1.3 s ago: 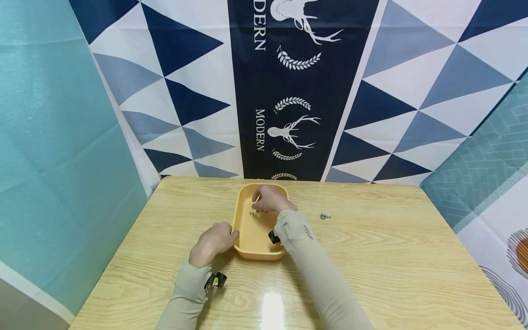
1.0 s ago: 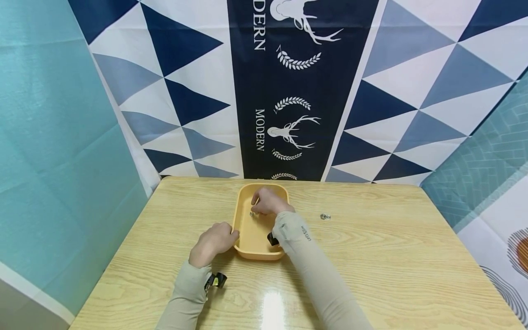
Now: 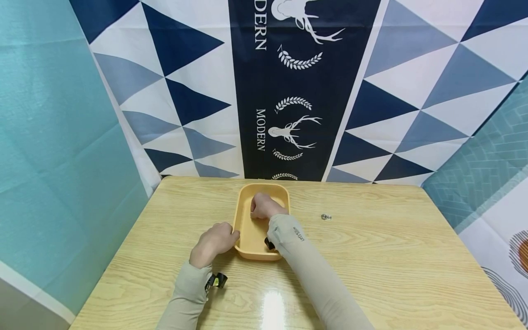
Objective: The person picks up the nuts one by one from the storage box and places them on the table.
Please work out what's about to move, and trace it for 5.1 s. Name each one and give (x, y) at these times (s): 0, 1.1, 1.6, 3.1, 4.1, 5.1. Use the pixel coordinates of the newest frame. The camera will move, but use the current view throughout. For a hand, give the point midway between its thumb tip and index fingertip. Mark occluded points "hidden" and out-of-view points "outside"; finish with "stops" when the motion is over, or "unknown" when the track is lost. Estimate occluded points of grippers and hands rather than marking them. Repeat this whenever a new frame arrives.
small silver nut: (252, 216) (258, 207) (271, 204) (320, 208) (334, 218) (334, 218)
right hand: (262, 216) (270, 209) (281, 203) (330, 208) (344, 220) (343, 221)

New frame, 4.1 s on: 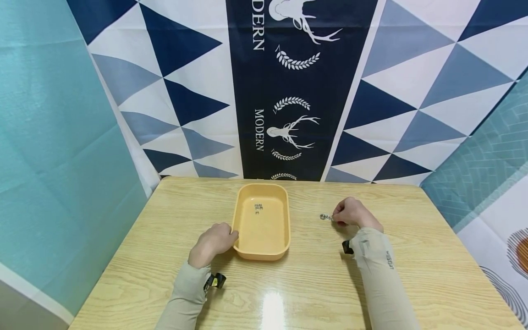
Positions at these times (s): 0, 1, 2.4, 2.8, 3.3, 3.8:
right hand: (342, 220) (342, 220) (314, 193) (303, 189) (291, 190) (280, 192)

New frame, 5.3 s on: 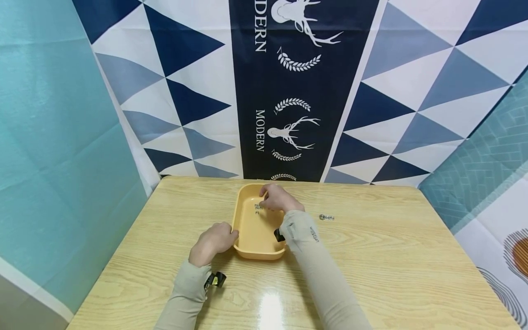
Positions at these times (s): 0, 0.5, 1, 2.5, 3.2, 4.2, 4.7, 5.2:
small silver nut: (257, 213) (257, 213) (256, 214) (257, 212) (261, 207) (272, 208) (277, 208) (283, 207)
right hand: (269, 201) (268, 205) (267, 212) (269, 212) (270, 207) (283, 206) (288, 205) (295, 206)

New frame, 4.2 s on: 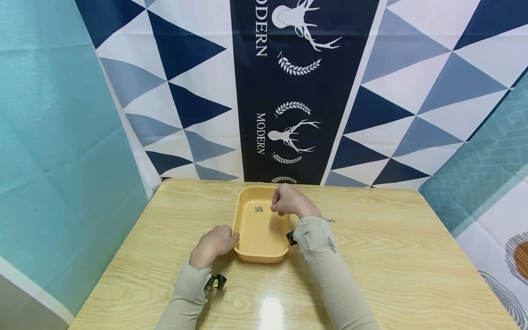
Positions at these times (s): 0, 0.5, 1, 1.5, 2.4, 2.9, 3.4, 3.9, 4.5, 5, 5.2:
small silver nut: (272, 210) (277, 210) (283, 209) (289, 209) (302, 205) (312, 208) (323, 212) (328, 214) (333, 219) (336, 222) (336, 223)
right hand: (283, 208) (288, 208) (295, 208) (300, 207) (314, 204) (324, 207) (335, 210) (339, 212) (345, 219) (347, 222) (348, 223)

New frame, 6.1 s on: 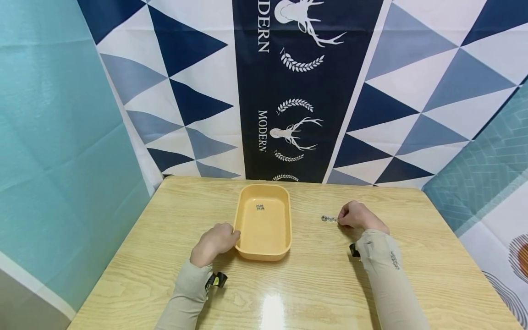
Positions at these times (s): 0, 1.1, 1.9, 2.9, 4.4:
right hand: (349, 223) (348, 222) (344, 211) (323, 199) (300, 188)

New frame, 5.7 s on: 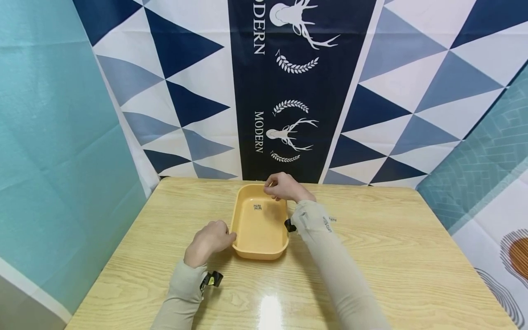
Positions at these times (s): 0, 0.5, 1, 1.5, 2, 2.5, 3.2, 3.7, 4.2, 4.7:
right hand: (274, 190) (268, 191) (268, 196) (270, 203) (270, 208) (270, 210) (267, 212) (269, 213) stops

